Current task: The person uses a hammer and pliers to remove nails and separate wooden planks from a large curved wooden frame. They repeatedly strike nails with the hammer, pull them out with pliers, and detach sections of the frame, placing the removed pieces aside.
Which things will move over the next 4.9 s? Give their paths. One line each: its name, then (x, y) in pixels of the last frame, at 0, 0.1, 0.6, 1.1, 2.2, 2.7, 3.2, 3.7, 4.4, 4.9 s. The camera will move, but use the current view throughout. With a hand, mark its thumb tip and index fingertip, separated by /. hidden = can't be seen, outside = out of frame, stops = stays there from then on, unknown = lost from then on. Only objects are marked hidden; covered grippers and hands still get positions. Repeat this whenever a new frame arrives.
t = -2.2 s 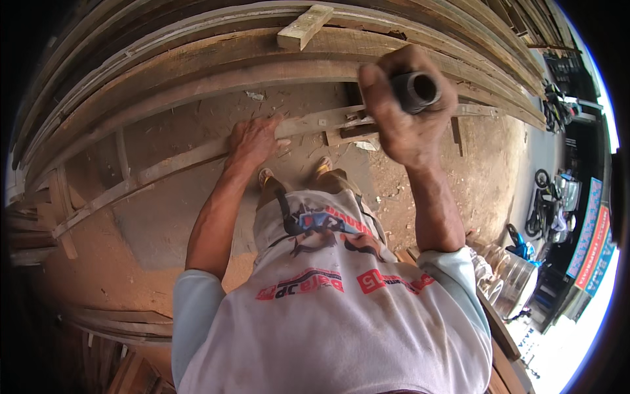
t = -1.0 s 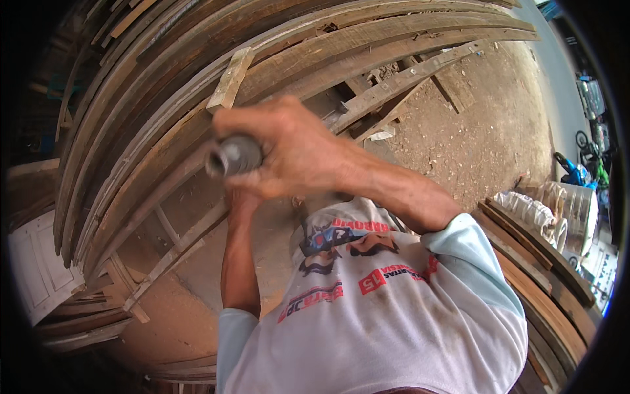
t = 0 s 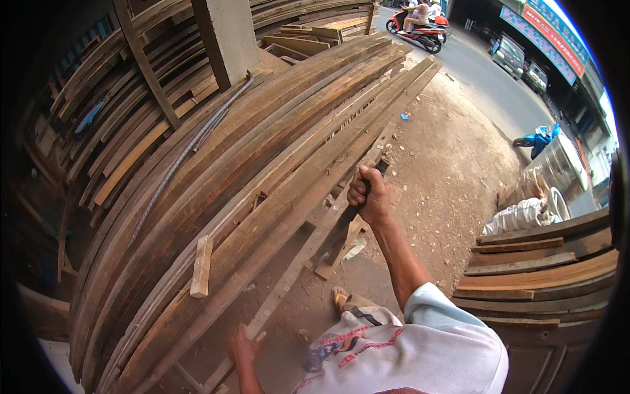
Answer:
claw hammer with black handle: (354, 205) (368, 217) (345, 269) (285, 347) outside outside (274, 383) (267, 371) (260, 375) outside
long narrow wooden plank: (288, 277) (292, 272) (270, 310) (270, 310) (270, 310) (270, 310) (235, 357) stops
left hand: (262, 335)/(243, 328) (264, 336)/(245, 330) (275, 331)/(258, 320) (297, 366)/(284, 355) (258, 393)/(259, 384) outside (233, 374)/(211, 356) (238, 370)/(226, 357) (238, 370)/(225, 356) (216, 384)/(215, 370)
right hand: (363, 167)/(364, 178) (378, 185)/(378, 190) (348, 243)/(352, 247) (307, 330)/(304, 319) (338, 390)/(301, 393) outside outside outside/(286, 389) outside/(273, 388) outside

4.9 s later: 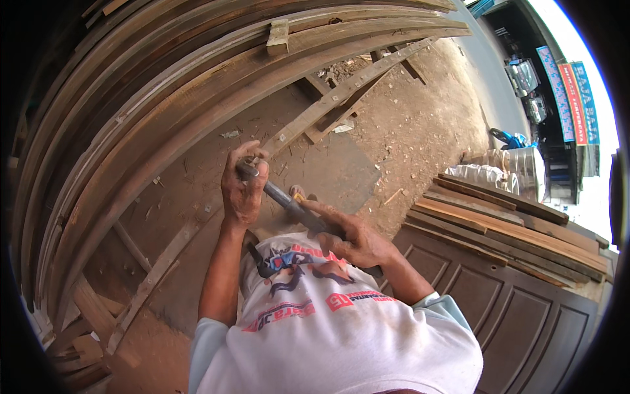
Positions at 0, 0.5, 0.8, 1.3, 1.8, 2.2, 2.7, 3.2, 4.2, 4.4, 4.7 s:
claw hammer with black handle: (295, 210) (348, 151) (336, 120) (234, 145) (286, 109) (299, 98) (307, 101) (325, 83) (378, 94) (382, 94) (344, 103)
long narrow wooden plank: (276, 144) (276, 144) (276, 144) (231, 184) (236, 179) (238, 179) (235, 180) (245, 172) (285, 143) (313, 136) (313, 136)
left hand: (262, 163)/(256, 149) (281, 148)/(289, 157) (239, 194)/(210, 184) (212, 226)/(183, 216) (212, 227)/(186, 219) (211, 224)/(183, 218) (213, 228)/(185, 220) (215, 221)/(187, 213) (210, 230)/(181, 216) (223, 195)/(199, 176) (279, 139)/(266, 125)
right hand: (323, 240)/(310, 202) (409, 141)/(397, 118) (355, 89)/(359, 80) (215, 141)/(221, 125) (281, 82)/(294, 85) (304, 43)/(316, 50) (320, 54)/(326, 62) (351, 23)/(353, 35) (403, 66)/(396, 74) (409, 68)/(401, 77) (406, 73)/(397, 83)

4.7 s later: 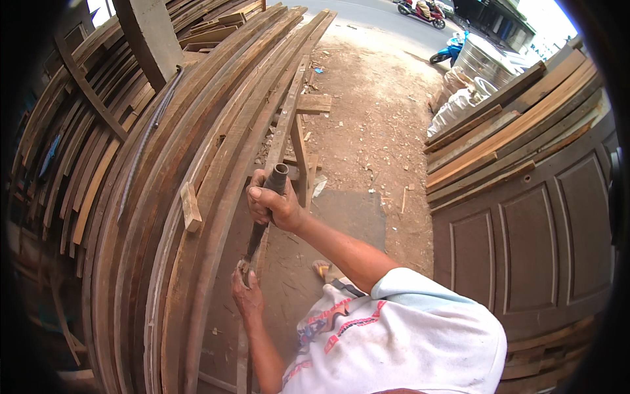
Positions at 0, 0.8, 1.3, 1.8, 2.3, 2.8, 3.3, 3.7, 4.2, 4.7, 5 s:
claw hammer with black handle: (259, 227) (259, 253) (252, 285) (251, 318) (243, 377) (233, 391) outside (283, 382) (282, 338) (276, 333) (284, 334)
long narrow wooden plank: (254, 271) (254, 271) (244, 312) (242, 354) (247, 356) (241, 374) (239, 373) (239, 373) (239, 373) (248, 357) (249, 363)
left hand: (250, 274)/(237, 268) (238, 339)/(214, 338) (262, 385)/(238, 380) (255, 378)/(237, 377) (255, 374)/(240, 376) (251, 370)/(231, 370) (253, 386)/(268, 378) (243, 386)/(248, 380) (260, 373)/(227, 364) (260, 366)/(242, 362) (261, 373)/(238, 366)
right hand: (254, 189)/(262, 195) (248, 245)/(257, 241) (251, 284)/(256, 277) (242, 327)/(246, 317) (217, 374)/(216, 361) (204, 386)/(205, 378) outside (329, 381)/(316, 356) (305, 349)/(308, 336) (288, 352)/(296, 344) (287, 348)/(300, 342)

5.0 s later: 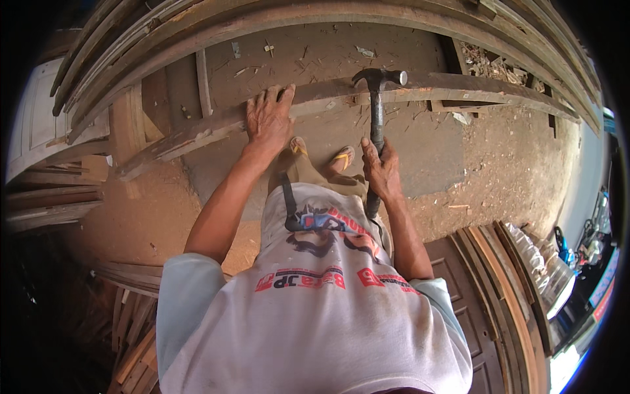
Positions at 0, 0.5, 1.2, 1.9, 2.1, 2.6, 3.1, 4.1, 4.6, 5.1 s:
claw hammer with black handle: (377, 130) (357, 145) (357, 158) (417, 222) (331, 141) (331, 138) (333, 139) (380, 152) (402, 177) (415, 193)
long narrow wooden plank: (317, 98) (325, 95) (329, 92) (327, 91) (327, 89) (324, 86) (323, 85) (323, 83) stops
right hand: (363, 141)/(366, 153) (343, 147)/(338, 158) (335, 158)/(333, 165) (387, 174)/(379, 174) (316, 137)/(315, 147) (316, 137)/(314, 146) (317, 137)/(313, 146) (347, 143)/(342, 152) (359, 145)/(353, 154) (382, 154)/(370, 164)

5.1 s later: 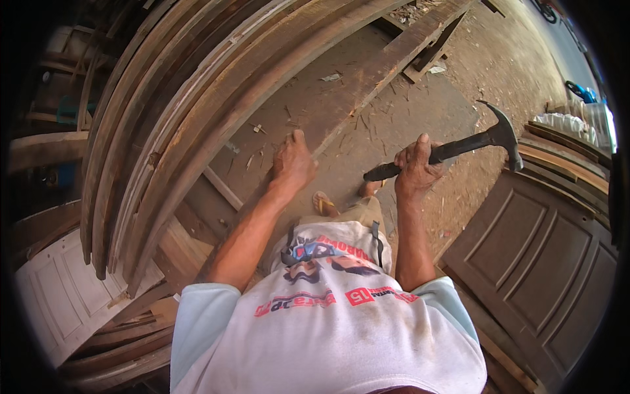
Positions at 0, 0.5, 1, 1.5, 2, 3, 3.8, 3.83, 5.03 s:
claw hammer with black handle: (456, 149) (450, 140) (377, 142) (374, 138) (376, 128) (381, 136) (376, 136) (376, 135) (387, 133)
long narrow wooden plank: (325, 118) (323, 120) (319, 120) (314, 124) (307, 130) (316, 126) (311, 133) (312, 133) (315, 128)
left hand: (312, 161)/(299, 139) (309, 161)/(296, 140) (304, 157)/(293, 137) (305, 156)/(293, 135) (301, 163)/(288, 141) (301, 164)/(287, 141) (303, 169)/(288, 144) (303, 169)/(288, 144) (302, 166)/(286, 139)
right hand: (411, 138)/(409, 154) (401, 136)/(399, 147) (366, 156)/(374, 160) (386, 151)/(395, 144) (398, 137)/(398, 123) (394, 143)/(394, 135) (386, 148)/(396, 139) (387, 147)/(397, 138) (398, 147)/(405, 142)

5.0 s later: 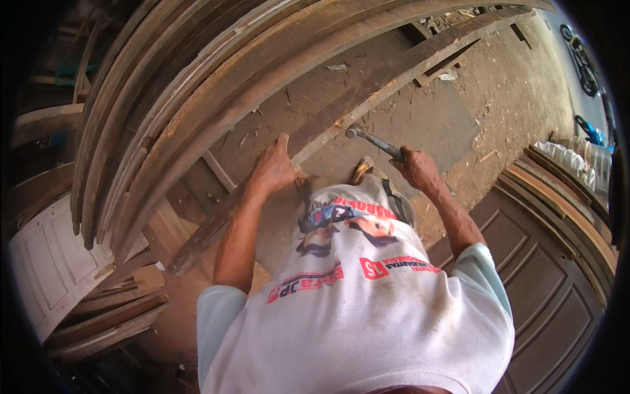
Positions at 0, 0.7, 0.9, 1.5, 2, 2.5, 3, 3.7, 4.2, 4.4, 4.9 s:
claw hammer with black handle: (386, 147) (384, 155) (374, 168) (378, 141) (385, 144) (378, 154) (353, 172) (354, 154) (344, 175) (356, 154) (362, 156)
long narrow wooden plank: (315, 133) (316, 130) (316, 127) (315, 128) (313, 128) (312, 130) (306, 134) (301, 139) (301, 140) (301, 140) (300, 147)
left hand: (297, 170)/(284, 139) (297, 166)/(284, 137) (296, 166)/(284, 138) (299, 164)/(288, 138) (297, 162)/(286, 139) (295, 166)/(285, 141) (292, 170)/(283, 135) (290, 170)/(282, 152) (288, 173)/(280, 148) (287, 172)/(279, 140) (289, 180)/(276, 152)
right hand: (394, 162)/(402, 159) (385, 169)/(400, 169) (375, 181)/(390, 174) (375, 156)/(385, 163) (377, 157)/(380, 167) (369, 168)/(377, 179) (354, 187)/(367, 178) (362, 168)/(374, 161) (356, 184)/(364, 176) (360, 170)/(374, 165) (356, 172)/(373, 183)

